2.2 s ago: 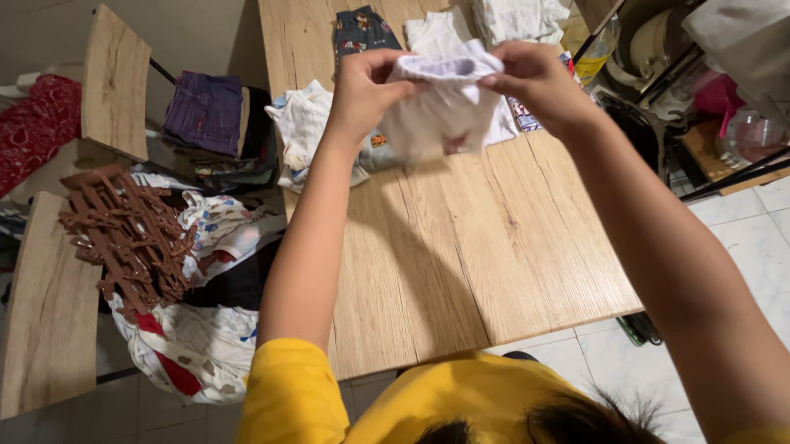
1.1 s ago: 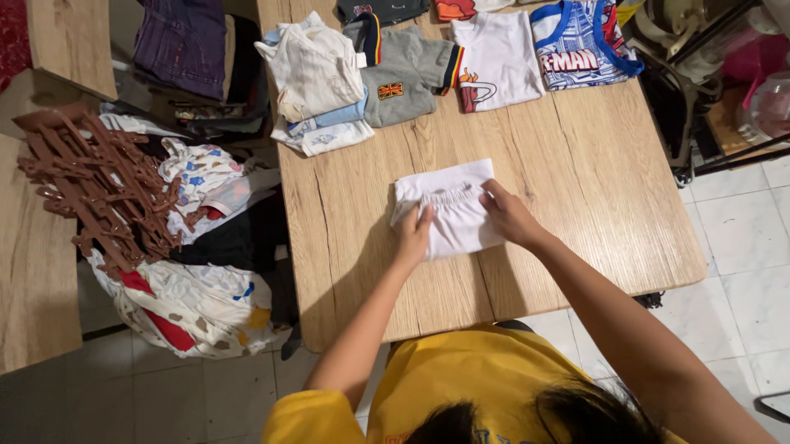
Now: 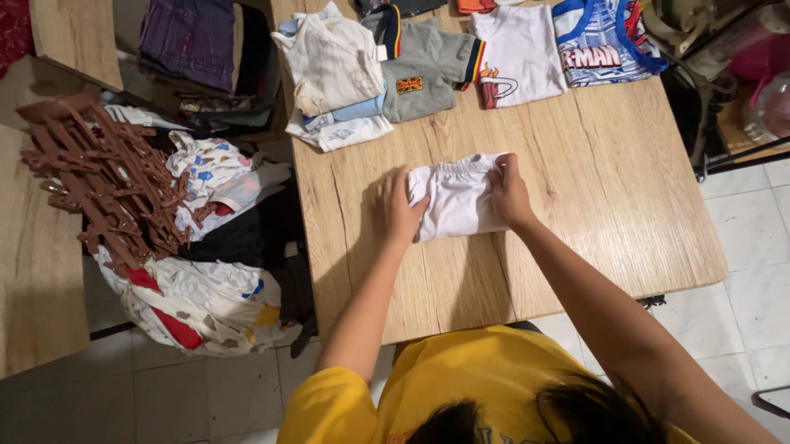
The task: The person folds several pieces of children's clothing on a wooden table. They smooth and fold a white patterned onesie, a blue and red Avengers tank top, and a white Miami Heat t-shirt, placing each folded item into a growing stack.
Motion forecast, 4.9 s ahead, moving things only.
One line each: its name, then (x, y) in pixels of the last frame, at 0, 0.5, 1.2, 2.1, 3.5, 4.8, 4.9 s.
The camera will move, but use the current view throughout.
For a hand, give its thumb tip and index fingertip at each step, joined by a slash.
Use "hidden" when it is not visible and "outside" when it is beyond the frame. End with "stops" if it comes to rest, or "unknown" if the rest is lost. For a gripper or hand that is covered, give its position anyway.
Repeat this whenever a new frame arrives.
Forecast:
white Miami Heat shorts: (459, 197) (459, 197) (460, 199) (580, 146) (518, 39) (519, 50) (519, 52)
left hand: (424, 196)/(407, 169) (432, 200)/(424, 183) (424, 208)/(410, 197) (504, 110)/(548, 116) (484, 62)/(468, 45) (493, 87)/(478, 86) (496, 88)/(480, 88)
right hand: (493, 172)/(498, 164) (494, 171)/(503, 160) (498, 191)/(499, 194) (590, 143)/(573, 138) (532, 35)/(542, 20) (530, 54)/(548, 28) (530, 56)/(549, 28)

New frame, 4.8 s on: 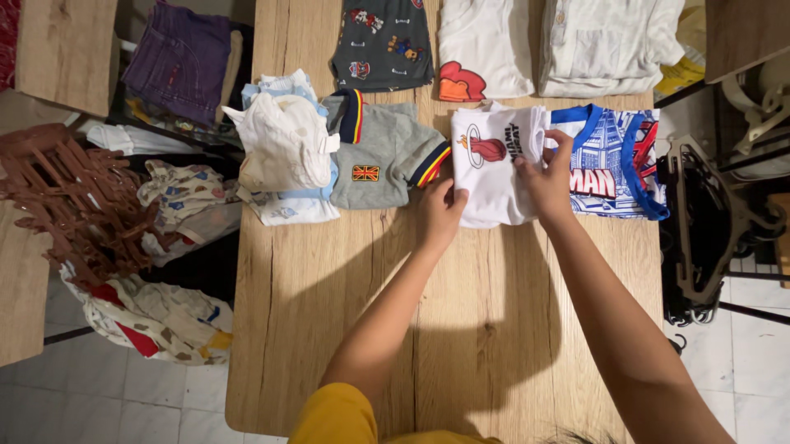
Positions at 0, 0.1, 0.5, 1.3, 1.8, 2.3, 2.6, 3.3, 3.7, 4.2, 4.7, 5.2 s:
white Miami Heat shorts: (496, 165) (497, 166) (499, 166) (497, 164) (522, 173) stops
navy and red Spider-Man boxer briefs: (200, 227) (200, 227) (200, 227) (200, 227) (200, 227) (200, 227) (200, 227) (200, 227) (200, 227) (231, 241) (133, 285) (83, 345)
left hand: (465, 192)/(454, 182) (469, 193)/(454, 185) (469, 189)/(460, 190) (463, 190)/(452, 179) (497, 183)/(496, 135) (474, 250)/(486, 222) (412, 311)/(416, 283) (155, 307)/(148, 297) (160, 351)/(158, 342) (139, 375)/(139, 366) (171, 288)/(179, 271) (192, 267)/(198, 261)
right hand: (519, 159)/(547, 134) (521, 158)/(550, 132) (526, 156)/(552, 137) (527, 154)/(553, 129) (500, 156)/(512, 120) (493, 152)/(517, 114) (453, 192)/(464, 144) (195, 295)/(184, 270) (204, 298)/(205, 281) (250, 257)/(252, 244) (169, 305)/(173, 304) (160, 337)/(151, 333)

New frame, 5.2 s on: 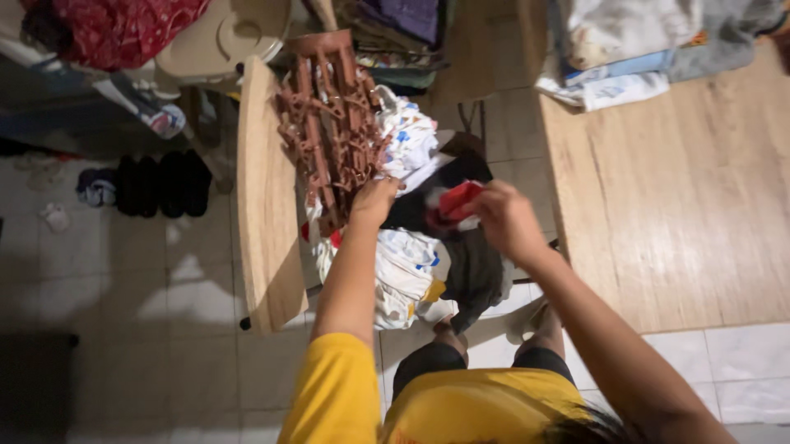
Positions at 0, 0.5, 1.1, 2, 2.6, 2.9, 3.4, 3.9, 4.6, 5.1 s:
navy and red Spider-Man boxer briefs: (454, 205) (615, 193) outside outside outside outside outside outside outside outside
left hand: (397, 189)/(398, 184) (586, 168)/(579, 162) outside outside outside outside outside outside outside outside
right hand: (480, 215)/(471, 212) (636, 178)/(639, 155) outside outside outside outside outside outside outside outside

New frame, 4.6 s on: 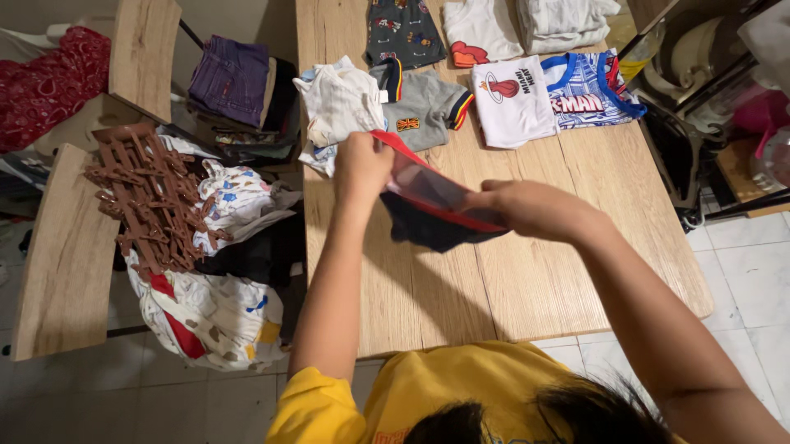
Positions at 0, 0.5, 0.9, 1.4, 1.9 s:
navy and red Spider-Man boxer briefs: (434, 203) (518, 96) (492, 196) (575, 51) (510, 190)
left hand: (387, 140)/(378, 146) (413, 146)/(426, 144) (413, 182)/(407, 178) (401, 98)/(405, 97) (433, 154)/(420, 149)
right hand: (499, 214)/(464, 207) (602, 99)/(598, 79) (592, 145)/(574, 145) (607, 112)/(616, 92) (608, 133)/(606, 121)

